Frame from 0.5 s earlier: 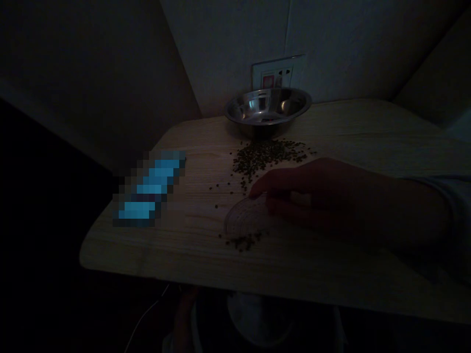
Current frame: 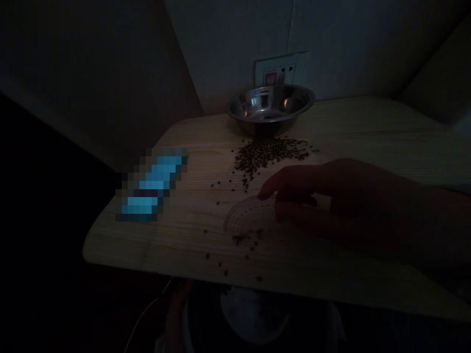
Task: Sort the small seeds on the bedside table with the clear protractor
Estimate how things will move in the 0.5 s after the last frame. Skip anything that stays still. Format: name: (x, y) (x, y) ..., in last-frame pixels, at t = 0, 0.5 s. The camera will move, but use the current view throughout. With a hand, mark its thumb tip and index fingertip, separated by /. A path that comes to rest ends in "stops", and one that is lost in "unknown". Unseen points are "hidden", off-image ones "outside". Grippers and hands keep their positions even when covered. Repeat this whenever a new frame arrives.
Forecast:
clear plastic protractor: (249, 216) (251, 234)
right hand: (283, 209)/(259, 204) (290, 232)/(271, 230)

